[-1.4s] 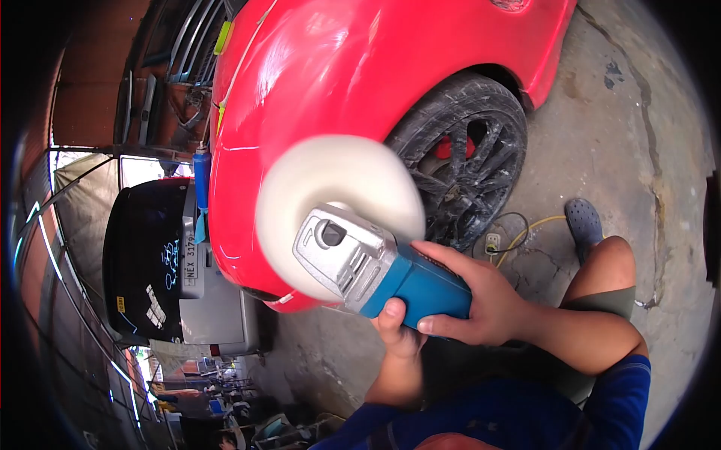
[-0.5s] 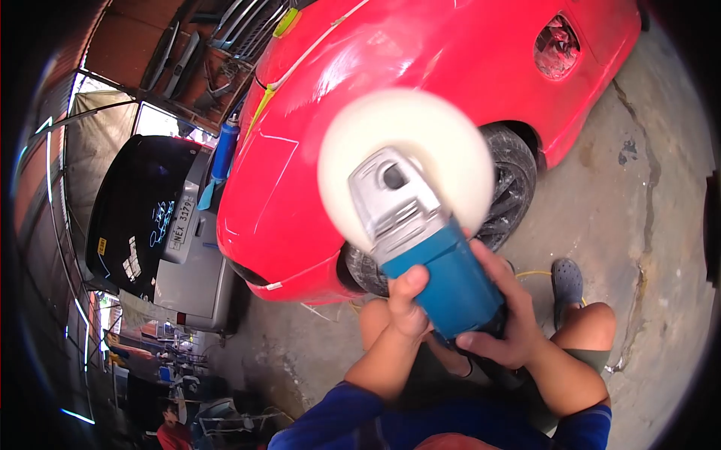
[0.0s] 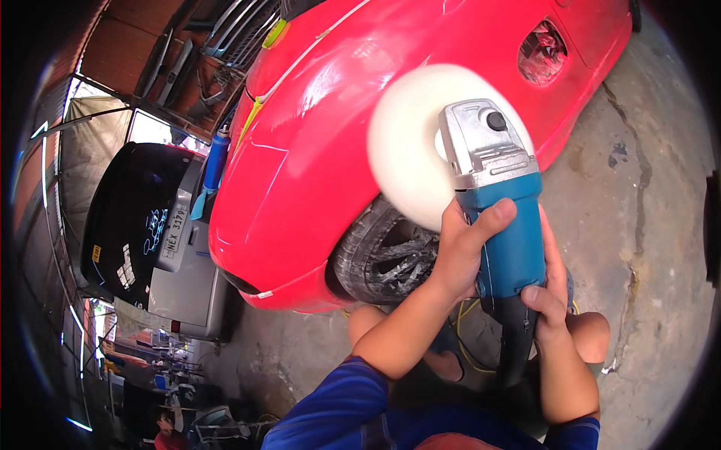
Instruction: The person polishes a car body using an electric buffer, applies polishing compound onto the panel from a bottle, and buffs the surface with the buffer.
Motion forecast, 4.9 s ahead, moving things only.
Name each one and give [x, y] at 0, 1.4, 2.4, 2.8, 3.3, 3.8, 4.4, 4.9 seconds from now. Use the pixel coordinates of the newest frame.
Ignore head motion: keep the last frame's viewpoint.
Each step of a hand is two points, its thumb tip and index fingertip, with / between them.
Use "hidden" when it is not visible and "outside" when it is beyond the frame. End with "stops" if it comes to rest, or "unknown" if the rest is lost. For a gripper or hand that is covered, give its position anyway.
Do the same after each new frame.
teal electric buffer with white foam pad: [497, 189] [343, 302] [440, 228] [361, 285] [350, 303] [433, 228] [487, 213] [426, 260]
left hand: [506, 204]/[511, 189] [326, 331]/[357, 270] [433, 241]/[435, 210] [347, 304]/[371, 262] [329, 328]/[359, 275] [419, 246]/[452, 201] [501, 221]/[476, 187] [431, 276]/[420, 232]
right hand: [528, 292]/[531, 206] [393, 374]/[388, 298] [466, 327]/[480, 241] [407, 362]/[410, 285] [395, 372]/[390, 300] [462, 328]/[486, 236] [499, 306]/[514, 226] [451, 343]/[462, 261]

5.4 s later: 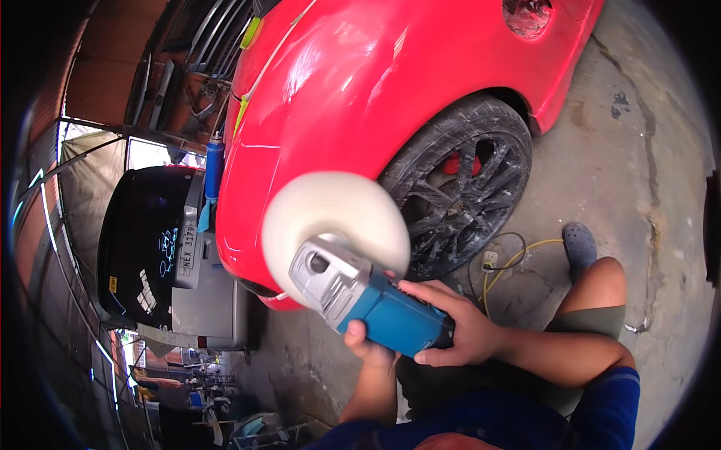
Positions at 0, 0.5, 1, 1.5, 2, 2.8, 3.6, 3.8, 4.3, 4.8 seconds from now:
teal electric buffer with white foam pad: [366, 301] [408, 284] [522, 185] [490, 227] [402, 301] [415, 263] [347, 303] [339, 308] [364, 302] [348, 290]
left hand: [351, 325]/[364, 269] [396, 311]/[414, 253] [535, 190]/[503, 165] [497, 235]/[465, 201] [389, 319]/[404, 270] [407, 283]/[423, 227] [331, 322]/[358, 271] [324, 327]/[349, 279] [346, 314]/[369, 272] [328, 307]/[354, 265]
right hand: [420, 358]/[403, 284] [462, 345]/[451, 270] [541, 272]/[542, 196] [519, 306]/[518, 226] [452, 351]/[439, 280] [448, 442]/[455, 439] [544, 370]/[551, 344] [537, 399]/[543, 382] [520, 411]/[530, 408] [533, 356]/[538, 351]

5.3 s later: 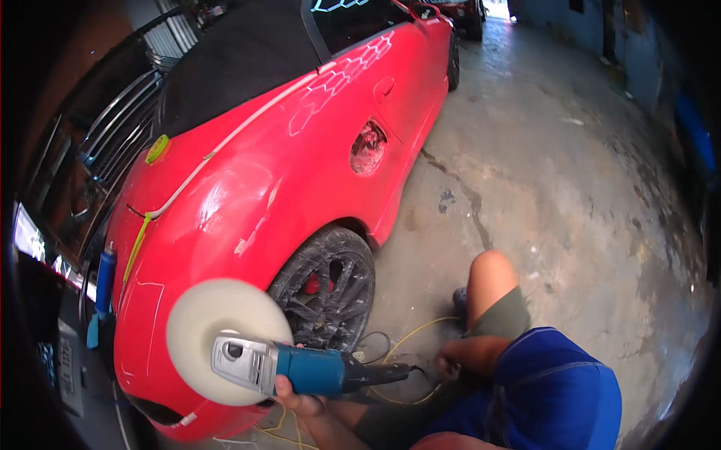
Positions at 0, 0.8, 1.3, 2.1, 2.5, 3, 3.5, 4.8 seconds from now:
teal electric buffer with white foam pad: [279, 368] [315, 325] [299, 351] [334, 270] [313, 327] [326, 307] [348, 271] [338, 314]
left hand: [273, 382]/[273, 350] [311, 329]/[301, 307] [304, 350]/[274, 338] [360, 297]/[342, 279] [317, 339]/[312, 315] [338, 305]/[326, 290] [372, 261]/[331, 255] [361, 299]/[317, 294]
right hand: [441, 367]/[446, 361] [394, 388]/[385, 376] [385, 405]/[384, 398] [394, 369]/[401, 364] [384, 403]/[381, 396] [397, 382]/[385, 371] [402, 365]/[401, 357] [402, 391]/[400, 385]

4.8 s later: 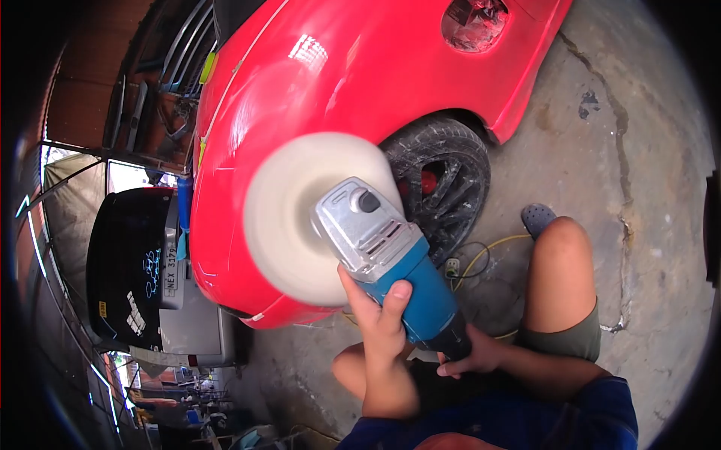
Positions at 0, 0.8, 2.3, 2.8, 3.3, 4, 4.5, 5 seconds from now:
teal electric buffer with white foam pad: [392, 267] [347, 319] [387, 262] [431, 221] [380, 281] [349, 306] [367, 287] [340, 177]
left hand: [403, 280]/[363, 241] [336, 336]/[334, 293] [391, 281]/[361, 235] [461, 237]/[411, 196] [403, 274]/[379, 244] [359, 310]/[351, 270] [350, 327]/[368, 238] [334, 237]/[363, 179]
right hand: [438, 373]/[443, 362] [419, 381]/[419, 363] [437, 365]/[437, 347] [446, 358]/[445, 344] [436, 366]/[423, 347] [427, 371]/[419, 353] [443, 362]/[437, 321] [416, 363]/[405, 316]

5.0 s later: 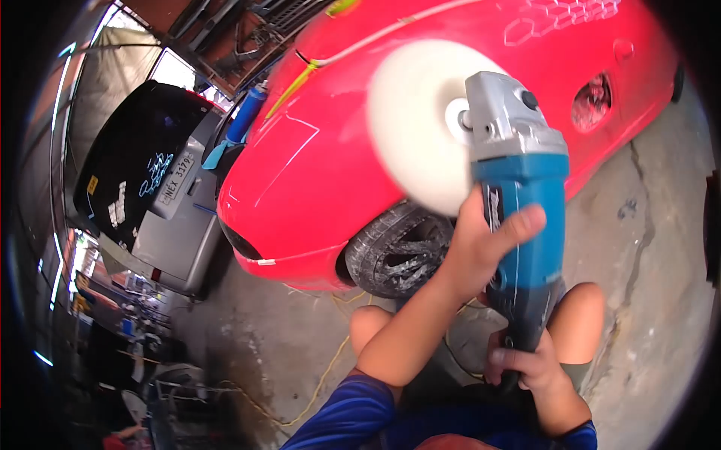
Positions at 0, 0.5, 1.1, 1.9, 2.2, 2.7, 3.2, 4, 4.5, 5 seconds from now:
teal electric buffer with white foam pad: [518, 171] [383, 167] [346, 48] [226, 103] [323, 8] [320, 17] [239, 63] outside [272, 31] [408, 19]
left hand: [541, 214]/[532, 182] [373, 190]/[415, 182] [322, 30]/[388, 18] [201, 101]/[266, 79] [288, 5]/[361, 5] [288, 7]/[354, 13] [217, 56]/[274, 54] outside [243, 29]/[313, 25] [362, 11]/[432, 27]
right hand: [490, 355]/[485, 311] [416, 363]/[409, 315] [441, 377]/[494, 165] [301, 349]/[315, 177] [385, 315]/[424, 118] [381, 319]/[420, 132] [277, 289]/[314, 133] [382, 239]/[421, 76] [335, 289]/[365, 112] [450, 338]/[492, 179]

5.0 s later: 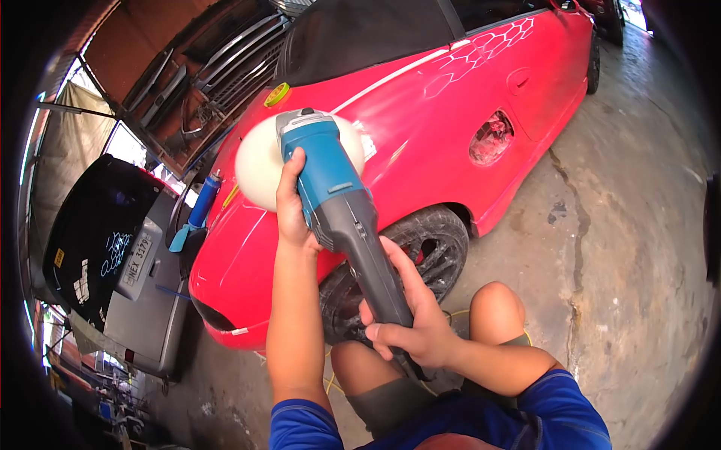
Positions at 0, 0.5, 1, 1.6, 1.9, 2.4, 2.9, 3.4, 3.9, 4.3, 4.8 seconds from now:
teal electric buffer with white foam pad: [318, 155] [253, 236] [326, 170] [323, 181] [297, 203] [266, 242] [345, 178] [337, 182] [296, 216] [261, 248] [320, 200]
left hand: [292, 148]/[336, 144] [232, 240]/[267, 219] [304, 172]/[345, 161] [302, 183]/[335, 171] [273, 209]/[308, 191] [246, 253]/[276, 225] [324, 181]/[364, 167] [318, 187]/[353, 172] [276, 224]/[309, 200] [240, 263]/[273, 230] [296, 208]/[340, 186]
right hand: [372, 333]/[380, 240] [357, 368]/[338, 291] [406, 336]/[402, 251] [406, 340]/[397, 261] [387, 351]/[375, 276] [372, 371]/[350, 302] [414, 340]/[413, 263] [412, 342]/[408, 266] [387, 359]/[374, 287] [369, 375]/[350, 308] [406, 352]/[402, 277]

